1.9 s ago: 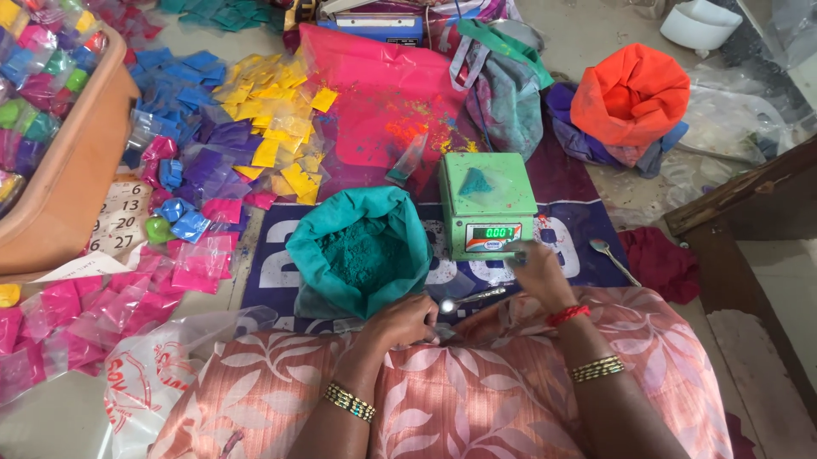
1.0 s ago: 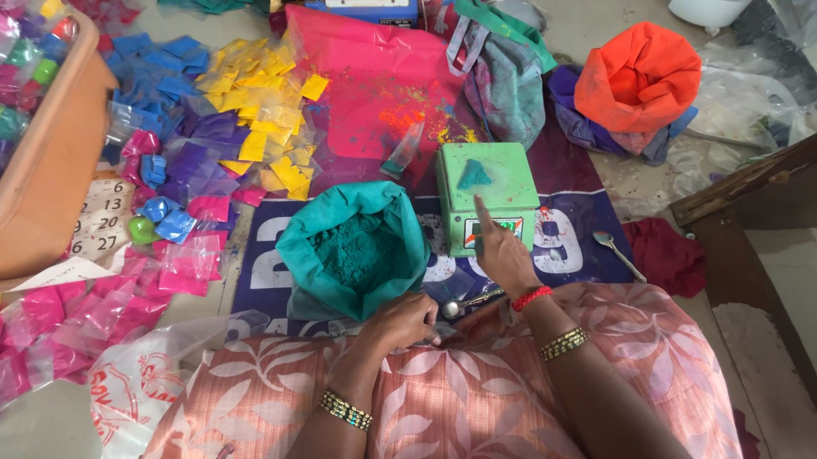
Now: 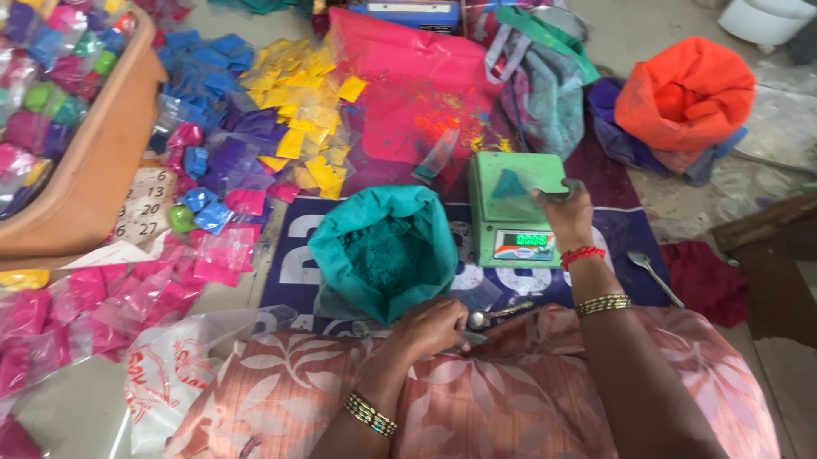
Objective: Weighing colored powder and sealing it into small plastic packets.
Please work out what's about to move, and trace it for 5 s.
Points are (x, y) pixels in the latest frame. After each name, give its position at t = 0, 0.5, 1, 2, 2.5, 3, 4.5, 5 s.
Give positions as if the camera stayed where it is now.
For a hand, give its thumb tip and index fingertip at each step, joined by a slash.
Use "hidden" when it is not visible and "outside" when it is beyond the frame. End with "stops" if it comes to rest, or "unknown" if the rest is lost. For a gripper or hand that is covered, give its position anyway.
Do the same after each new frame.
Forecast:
small clear packet of teal powder: (512, 185) (456, 111) (410, 122) hidden hidden hidden hidden hidden
small clear plastic packet for teal powder: (474, 339) (466, 327) (452, 264) (463, 263) (472, 262) (467, 271) (475, 296) (480, 298)
left hand: (466, 350)/(454, 327) (469, 342)/(455, 328) (451, 273)/(434, 284) (473, 282)/(468, 286) (470, 283)/(461, 291) (467, 285)/(451, 269) (485, 329)/(478, 276) (479, 326)/(474, 280)
right hand: (537, 191)/(559, 181) (471, 92)/(471, 84) (465, 243)/(460, 228) (481, 294)/(473, 259) (492, 289)/(482, 266) (482, 289)/(480, 276) (484, 293)/(487, 272) (498, 293)/(487, 280)

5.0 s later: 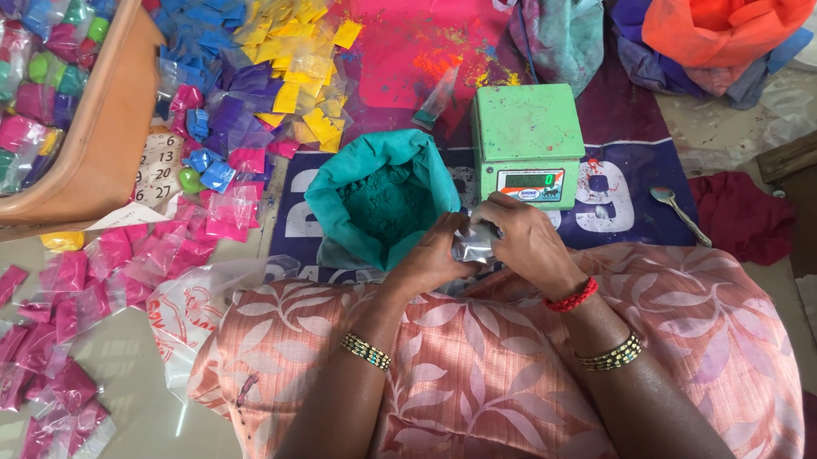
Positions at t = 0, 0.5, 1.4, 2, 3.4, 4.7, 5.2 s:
small clear plastic packet for teal powder: (474, 242) (475, 242) (477, 241) (442, 224) (340, 170) (381, 181) (387, 183)
metal scooping spoon: hidden hidden hidden hidden (419, 205) (427, 165) (407, 176)
left hand: (477, 270)/(471, 224) (482, 264)/(469, 216) (484, 264)/(463, 216) (463, 239)/(436, 214) (362, 178)/(349, 165) (386, 201)/(359, 171) (391, 202)/(366, 171)
right hand: (489, 236)/(476, 222) (483, 232)/(481, 217) (480, 231)/(471, 213) (520, 254)/(518, 249) (422, 204)/(418, 198) (453, 160)/(448, 159) (434, 172)/(427, 168)

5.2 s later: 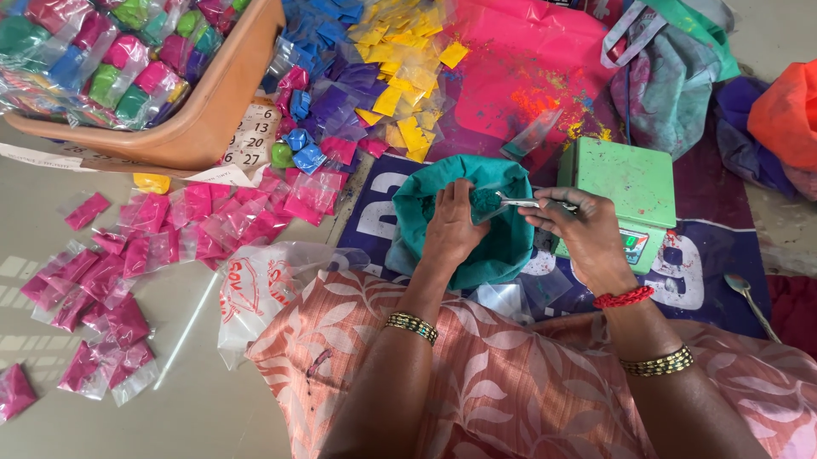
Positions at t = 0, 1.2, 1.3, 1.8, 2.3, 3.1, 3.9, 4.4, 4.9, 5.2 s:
small clear plastic packet for teal powder: (486, 204) (494, 199) (500, 195) (518, 212) (522, 223) (515, 229) (512, 226) (524, 234) stops
metal scooping spoon: (517, 201) (523, 229) stops
left hand: (484, 222)/(471, 188) (500, 223)/(482, 189) (498, 220)/(482, 187) (526, 253)/(499, 173) (520, 223)/(517, 225) (511, 236)/(509, 232) (512, 233)/(507, 236) (524, 248)/(517, 245) (511, 241)/(507, 227) (533, 253)/(526, 208)
right hand: (544, 204)/(536, 198) (521, 201)/(514, 191) (535, 192)/(530, 187) (547, 213)/(550, 202) (525, 236)/(527, 219) (520, 249)/(525, 220) (522, 247)/(523, 223) (533, 239)/(532, 223) (535, 244)/(535, 228) (550, 233)/(545, 224)

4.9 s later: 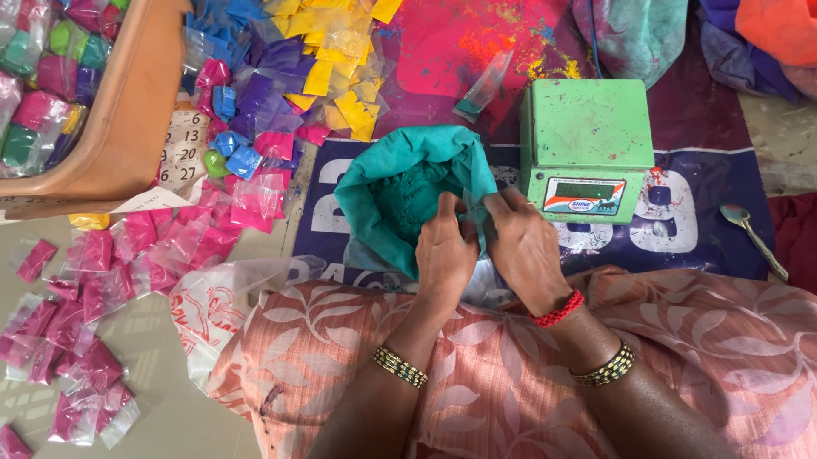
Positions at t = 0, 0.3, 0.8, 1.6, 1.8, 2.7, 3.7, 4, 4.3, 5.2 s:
small clear plastic packet for teal powder: (474, 214) (480, 213) (488, 226) (403, 174) (392, 174) (386, 169) (396, 174) (393, 172) (392, 172) (421, 176)
metal scooping spoon: (478, 204) (478, 204) (478, 204) (478, 204) (478, 204) (462, 199) (480, 174) (480, 177) (456, 195) (495, 147)
left hand: (466, 220)/(459, 206) (488, 233)/(470, 185) (500, 254)/(486, 197) (441, 185)/(404, 150) (432, 178)/(392, 146) (423, 178)/(384, 142) (425, 188)/(390, 151) (423, 187)/(386, 149) (423, 185)/(386, 148) (439, 199)/(409, 158)
right hand: (489, 222)/(487, 204) (506, 206)/(499, 196) (494, 222)/(493, 210) (532, 236)/(528, 226) (511, 206)/(515, 188) (474, 192)/(468, 188) (511, 170)/(508, 166) (504, 172)/(497, 167) (469, 191)/(463, 187) (544, 144)/(534, 141)

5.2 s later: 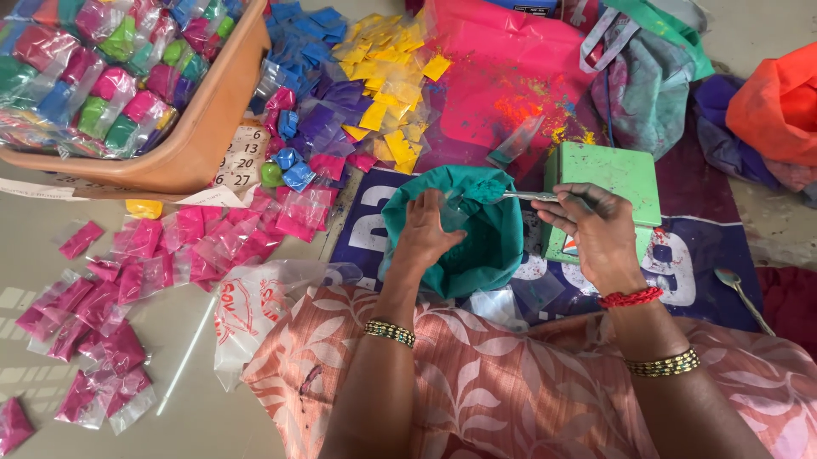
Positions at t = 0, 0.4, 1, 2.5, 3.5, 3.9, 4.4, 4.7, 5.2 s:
small clear plastic packet for teal powder: (454, 213) (460, 217) (465, 209) (616, 174) (598, 171) (598, 171) (598, 171) (587, 168) (486, 105)
empty clear plastic packet: hidden hidden hidden hidden hidden (522, 247) (482, 237) (481, 225) (475, 224)
metal scooping spoon: (523, 195) (509, 202) (489, 192) (496, 247) stops
left hand: (464, 237)/(443, 198) (468, 240)/(447, 197) (476, 235)/(453, 200) (471, 254)/(452, 207) (474, 257)/(460, 220) (497, 240)/(501, 238) (469, 225)/(467, 232) (467, 218)/(456, 225) (462, 220)/(453, 212)
right hand: (565, 196)/(557, 194) (548, 196)/(539, 196) (526, 210)/(514, 196) (632, 172)/(627, 171) (544, 272)/(543, 263) (541, 265)/(538, 258) (612, 200)/(618, 167) (604, 162)/(599, 156) (485, 101)/(489, 82)

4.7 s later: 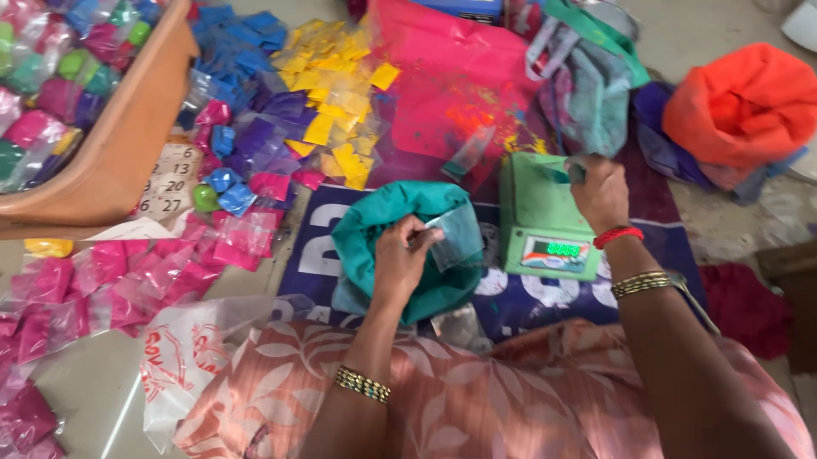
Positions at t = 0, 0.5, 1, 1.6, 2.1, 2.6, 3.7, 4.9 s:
small clear plastic packet for teal powder: (557, 173) (453, 107) (426, 100) (426, 100) (426, 100) (426, 100) (426, 100) hidden
empty clear plastic packet: (454, 237) (448, 236) (459, 253) (494, 260) (502, 244) stops
left hand: (440, 231)/(429, 238) (435, 232)/(426, 224) (450, 247)/(440, 229) (490, 258)/(484, 245) (471, 249)/(476, 252) (476, 255)/(475, 249) (473, 250)/(473, 251) (478, 253)/(479, 257)
right hand: (573, 167)/(567, 161) (453, 104)/(456, 84) (481, 249)/(473, 235) (505, 275)/(515, 262) (524, 259)/(521, 248) (517, 266)/(519, 252) (514, 266)/(511, 258) (524, 254)/(522, 240)

